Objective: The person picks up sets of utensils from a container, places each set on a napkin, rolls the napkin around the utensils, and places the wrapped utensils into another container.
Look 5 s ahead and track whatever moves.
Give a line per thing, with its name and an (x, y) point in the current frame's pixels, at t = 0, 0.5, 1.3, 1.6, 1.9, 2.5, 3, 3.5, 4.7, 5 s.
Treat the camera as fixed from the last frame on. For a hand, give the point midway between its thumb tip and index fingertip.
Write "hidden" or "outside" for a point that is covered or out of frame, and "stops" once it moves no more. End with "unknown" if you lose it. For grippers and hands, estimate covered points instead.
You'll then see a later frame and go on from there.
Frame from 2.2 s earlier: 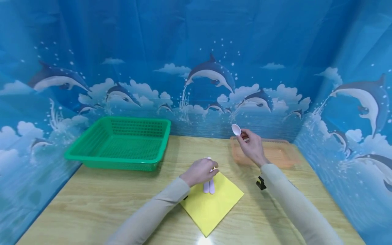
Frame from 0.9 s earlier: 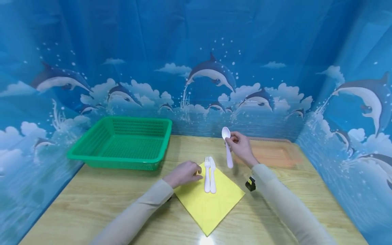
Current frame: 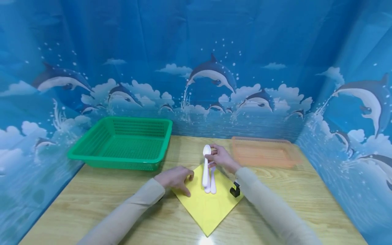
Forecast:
white plastic spoon: (206, 165) (200, 171) (199, 173) (200, 174) (201, 178) (201, 176) (201, 171) stops
left hand: (190, 190) (190, 190) (190, 189) (190, 189) (190, 189) (190, 189) (190, 195) (191, 205) (193, 191) (193, 188)
right hand: (205, 153) (199, 156) (197, 167) (198, 166) (196, 174) (200, 171) (207, 175) (215, 180) (218, 192) (219, 194)

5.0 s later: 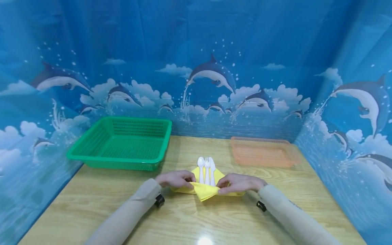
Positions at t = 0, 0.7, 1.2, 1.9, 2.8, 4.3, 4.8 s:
yellow napkin: (207, 190) (207, 181) (208, 181) (208, 181) (212, 183) (214, 182) (215, 182)
left hand: (193, 188) (193, 181) (194, 176) (202, 174) (212, 186) stops
right hand: (219, 194) (218, 183) (218, 176) (216, 176) (215, 179) (217, 183) (223, 185)

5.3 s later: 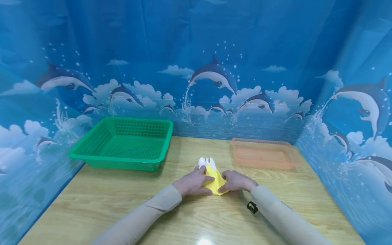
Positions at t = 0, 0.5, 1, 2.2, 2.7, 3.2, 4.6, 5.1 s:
yellow napkin: (216, 182) (214, 183) (214, 183) (205, 178) (204, 179) (204, 181) (198, 182) (202, 184)
left hand: (213, 187) (213, 187) (213, 187) (205, 178) (199, 188) (197, 191) (190, 190) (196, 189)
right hand: (220, 188) (215, 173) (215, 173) (205, 185) (204, 182) (201, 183) (197, 182) (197, 179)

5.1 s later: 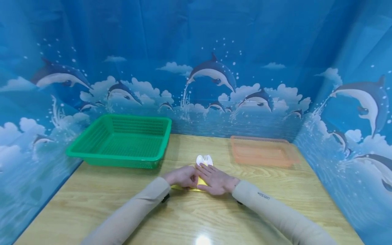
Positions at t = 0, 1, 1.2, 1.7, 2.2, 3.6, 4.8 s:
yellow napkin: (200, 182) (201, 179) (201, 179) (199, 180) (195, 178) (201, 180) (208, 181)
left hand: (194, 187) (195, 190) (195, 190) (193, 188) (188, 183) (198, 181) (204, 185)
right hand: (196, 177) (206, 187) (205, 187) (200, 183) unknown

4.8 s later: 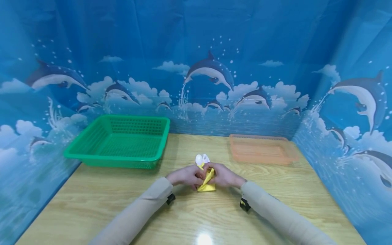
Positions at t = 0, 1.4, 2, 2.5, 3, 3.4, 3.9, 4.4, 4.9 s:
white plastic spoon: (198, 159) (199, 159) (201, 159) (201, 158) (201, 155) (199, 144) (195, 135) (197, 137) (199, 140)
white plastic fork: (203, 158) (204, 158) (205, 158) (205, 158) (204, 156) (204, 144) (200, 134) (202, 137) (203, 140)
white plastic knife: (207, 159) (207, 159) (209, 159) (209, 159) (207, 157) (207, 144) (204, 134) (206, 135) (206, 139)
yellow napkin: (207, 180) (206, 177) (206, 177) (206, 177) (204, 174) (202, 164) (201, 157) (202, 158) (202, 162)
left hand: (203, 185) (201, 181) (203, 182) (203, 180) (204, 177) (205, 170) (207, 164) (208, 166) (208, 168)
right hand: (206, 180) (212, 186) (213, 187) (211, 188) (210, 186) (207, 178) (209, 173) (209, 175) (207, 177)

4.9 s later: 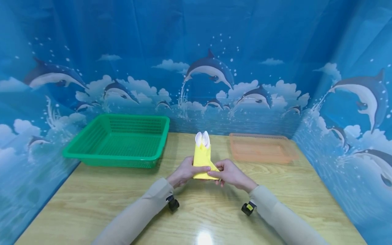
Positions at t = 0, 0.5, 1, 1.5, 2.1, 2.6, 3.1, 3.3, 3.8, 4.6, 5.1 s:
yellow napkin: (202, 161) (204, 162) (202, 158) (202, 157) (202, 152) (202, 154) (201, 154) (202, 154) (204, 155) (207, 158) (206, 158)
left hand: (208, 167) (210, 168) (209, 164) (208, 159) (208, 155) (208, 155) (206, 156) (207, 156) (208, 157) stops
right hand: (207, 176) (210, 175) (212, 172) (209, 168) (210, 161) (208, 161) (204, 164) (204, 164) (206, 163) (212, 143) (209, 148)

